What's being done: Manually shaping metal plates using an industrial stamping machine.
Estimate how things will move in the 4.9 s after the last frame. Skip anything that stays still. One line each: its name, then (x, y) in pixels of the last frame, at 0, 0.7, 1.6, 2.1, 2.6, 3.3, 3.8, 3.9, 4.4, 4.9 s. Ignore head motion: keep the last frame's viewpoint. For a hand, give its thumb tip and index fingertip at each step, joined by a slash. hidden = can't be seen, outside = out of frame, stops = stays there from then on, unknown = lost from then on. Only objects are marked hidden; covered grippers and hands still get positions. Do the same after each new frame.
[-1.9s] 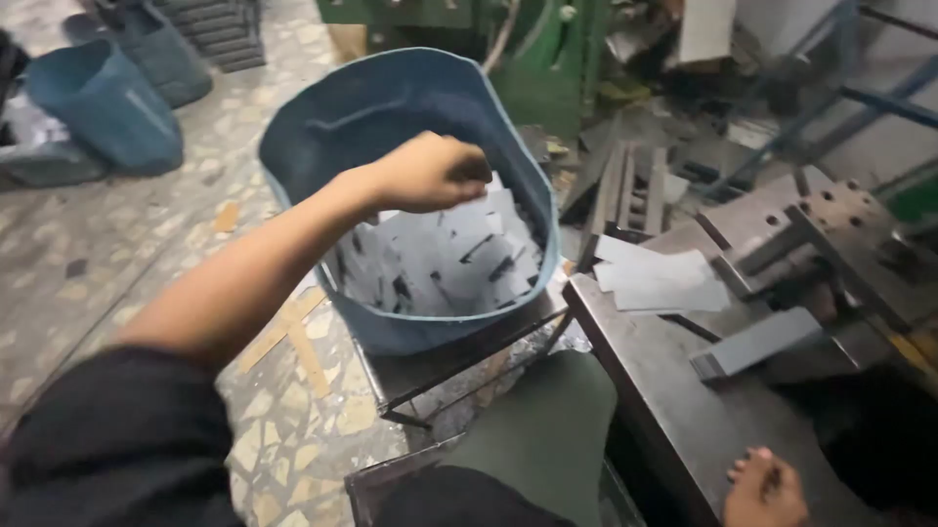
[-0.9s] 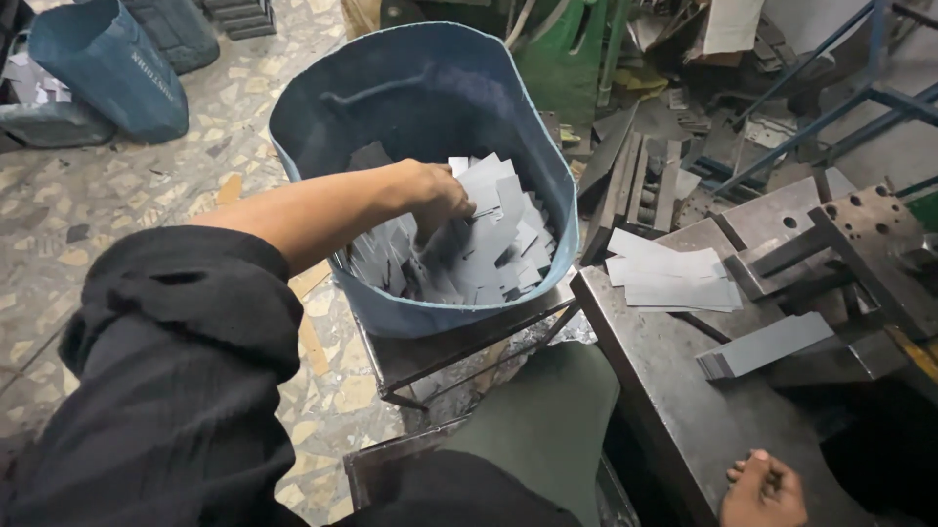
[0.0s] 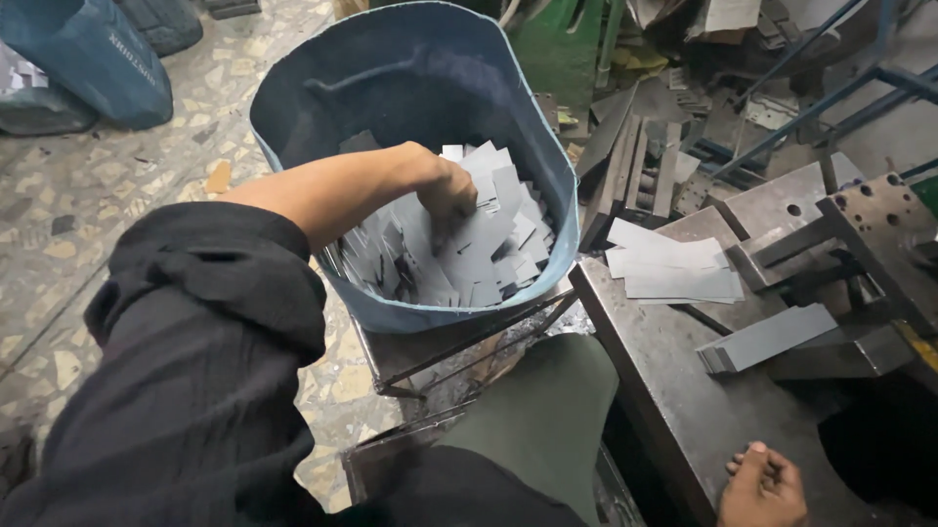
bunch of gray metal plates: (472, 224) (467, 220) (456, 180) (422, 75) (668, 93) outside outside outside (806, 523) (790, 522)
left hand: (431, 246)/(448, 226) (436, 227)/(450, 230) (422, 178)/(441, 166) (371, 62)/(384, 37) (605, 100)/(652, 41) (831, 510)/(800, 463) (794, 510)/(779, 476) (782, 514)/(775, 478) (759, 525)/(813, 490) (713, 472)/(780, 456)
right hand: (761, 451)/(756, 460) (765, 461)/(767, 471) (757, 453)/(758, 464) (754, 447)/(755, 455) (753, 463)/(749, 463) outside outside outside outside outside

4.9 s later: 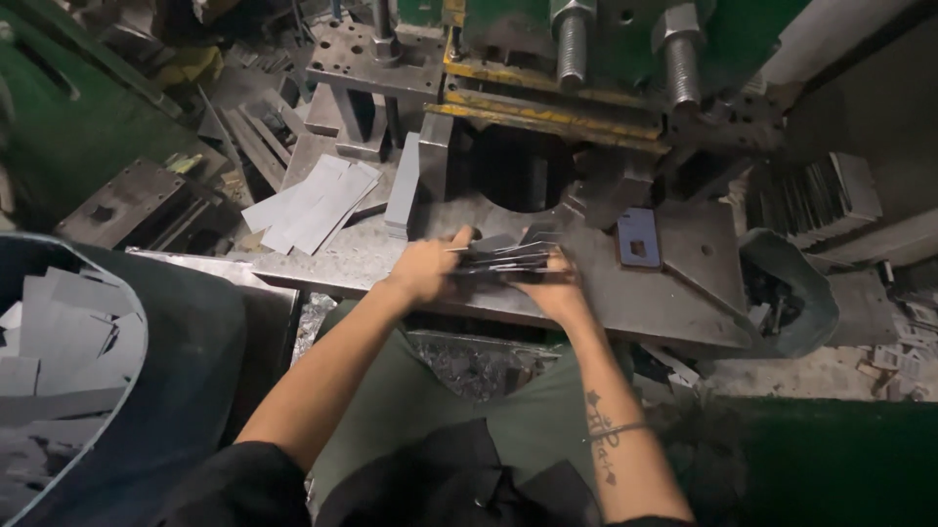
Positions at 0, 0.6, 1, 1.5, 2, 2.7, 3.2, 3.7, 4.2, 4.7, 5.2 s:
bunch of gray metal plates: (501, 256) (499, 248) (494, 246) (497, 247) (492, 247) (506, 249) (519, 245) (518, 240) stops
left hand: (456, 284)/(466, 231) (434, 273)/(444, 243) (452, 275)/(446, 243) (453, 281)/(449, 234) (461, 298)/(441, 220) (465, 279)/(461, 235) (472, 270)/(468, 244) stops
right hand: (493, 276)/(526, 245) (497, 274)/(521, 245) (501, 267)/(519, 245) (499, 272)/(522, 249) (495, 265)/(527, 263) (516, 272)/(548, 253) (526, 261)/(551, 231) (541, 254)/(573, 217) (604, 261)/(606, 255) (561, 284)/(570, 271) (564, 281)/(575, 275)

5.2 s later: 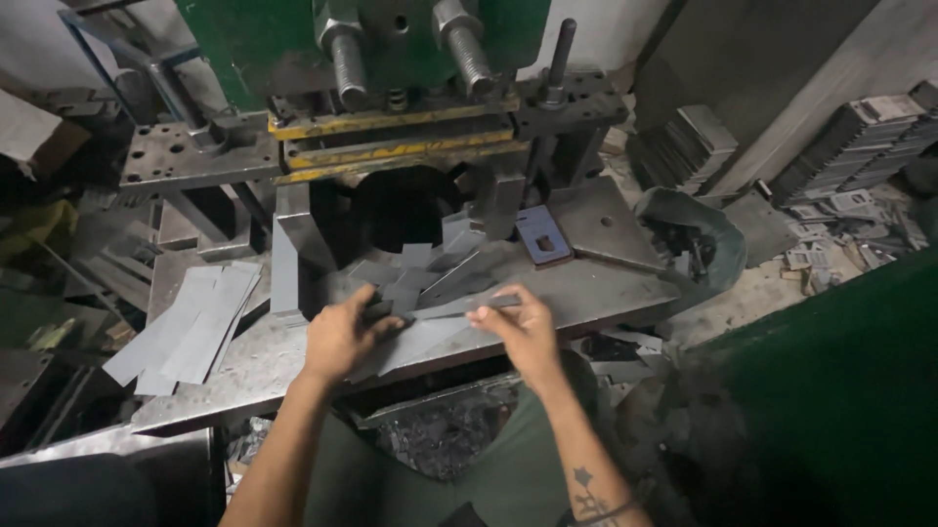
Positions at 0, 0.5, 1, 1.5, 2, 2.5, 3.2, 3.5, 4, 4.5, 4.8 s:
bunch of gray metal plates: (425, 285) (429, 288) (429, 291) (421, 289) (426, 291) (425, 305) (435, 283) (434, 278) (430, 285) (432, 292) (427, 295)
left hand: (396, 326)/(378, 303) (396, 332)/(376, 303) (388, 335)/(376, 307) (391, 343)/(372, 301) (388, 342)/(376, 307) (391, 338)/(385, 305) (429, 318)/(390, 244) (432, 299)/(402, 251) (392, 291)/(370, 280) (354, 297)/(330, 275) (281, 274)/(277, 278)
right hand: (482, 308)/(491, 298) (471, 313)/(483, 299) (455, 313)/(497, 250) (419, 320)/(447, 263) (425, 321)/(454, 266) (433, 322)/(449, 270) (423, 310)/(456, 276) (434, 311)/(459, 279) (435, 311)/(456, 286) (443, 314)/(464, 274) (440, 313)/(463, 277)

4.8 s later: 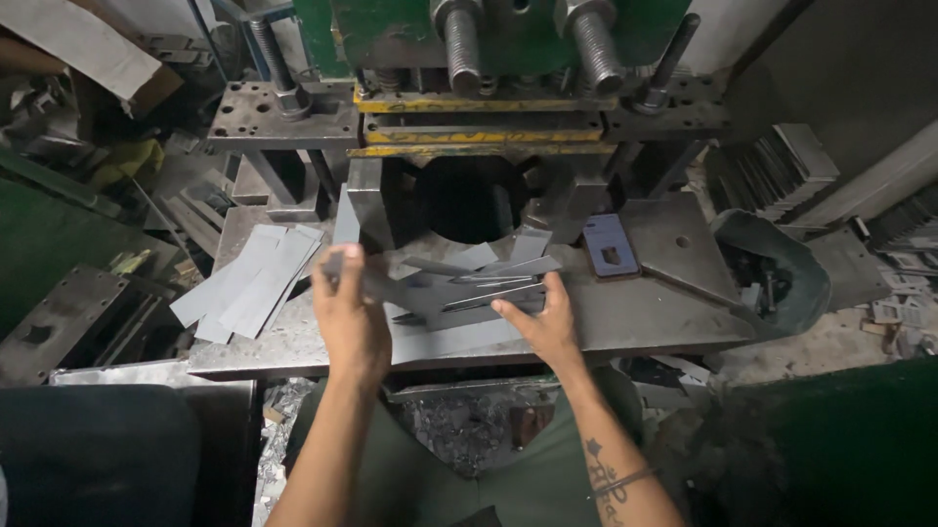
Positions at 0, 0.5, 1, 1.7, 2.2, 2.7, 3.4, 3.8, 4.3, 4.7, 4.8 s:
left hand: (352, 247)/(346, 249) (360, 317)/(354, 326) (433, 340)/(348, 315) (443, 372)/(436, 330) (421, 369)/(427, 340) (427, 361)/(445, 342) (451, 324)/(420, 277) (446, 285)/(465, 240) (449, 283)/(449, 260) (477, 296)/(479, 246) (476, 308)/(474, 247)

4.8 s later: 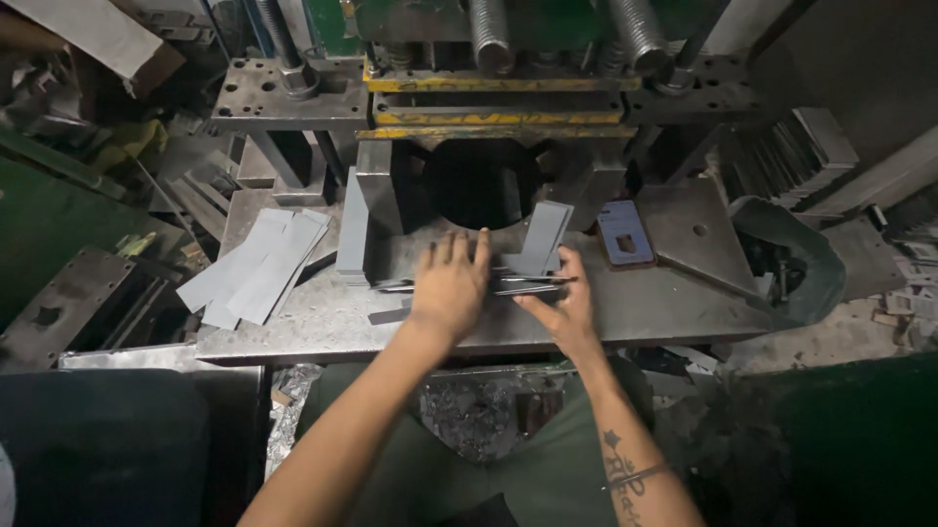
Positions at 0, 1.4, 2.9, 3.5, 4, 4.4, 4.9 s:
bunch of gray metal plates: (494, 283) (489, 285) (490, 288) (486, 292) (482, 281) (480, 281) (460, 280)
left hand: (482, 294)/(482, 231) (487, 298)/(480, 269) (457, 296)/(477, 273) (488, 314)/(480, 273) (486, 300)/(474, 265) (478, 298)/(464, 271) (449, 295)/(430, 270)
right hand: (509, 298)/(542, 250) (514, 288)/(538, 256) (520, 289)/(551, 243) (530, 274)/(551, 231) (511, 244)/(505, 241) (505, 253)/(494, 247) (485, 291)/(483, 247)

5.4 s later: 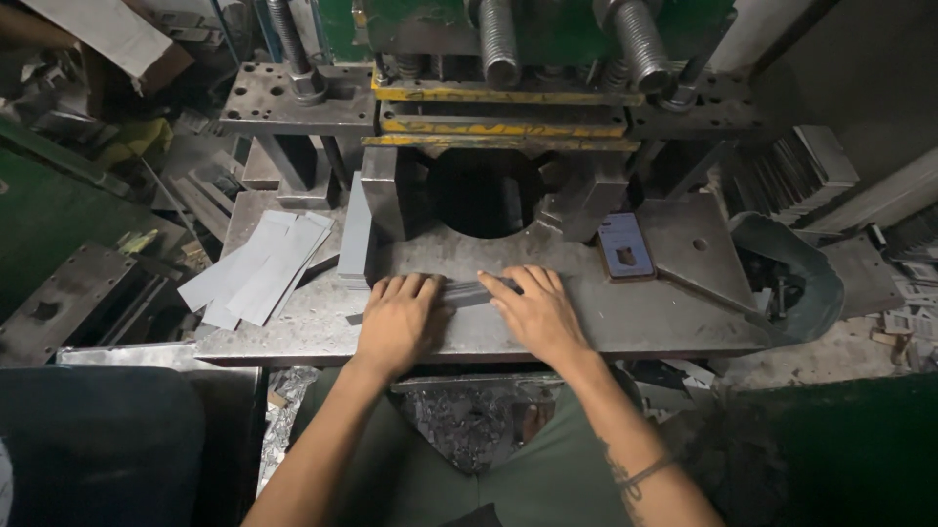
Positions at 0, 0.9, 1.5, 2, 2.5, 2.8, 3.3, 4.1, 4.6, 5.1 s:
bunch of gray metal plates: (462, 293) (469, 299) (466, 298) (485, 292) (500, 292) (500, 292) (498, 293) (403, 286) (317, 217) (343, 216)
left hand: (436, 322)/(438, 281) (452, 321)/(437, 285) (439, 316)/(419, 281) (449, 324)/(427, 255) (456, 332)/(434, 253) (469, 323)/(451, 250) (456, 315)/(464, 289) (399, 314)/(382, 316) (307, 217)/(323, 232) (339, 212)/(343, 225)
right hand: (495, 298)/(483, 277) (502, 307)/(502, 288) (507, 306)/(507, 284) (513, 306)/(518, 254) (523, 305)/(540, 246) (520, 306)/(543, 245) (513, 305)/(521, 285) (512, 291)/(528, 263) (512, 289)/(520, 274) (513, 289)/(520, 276)

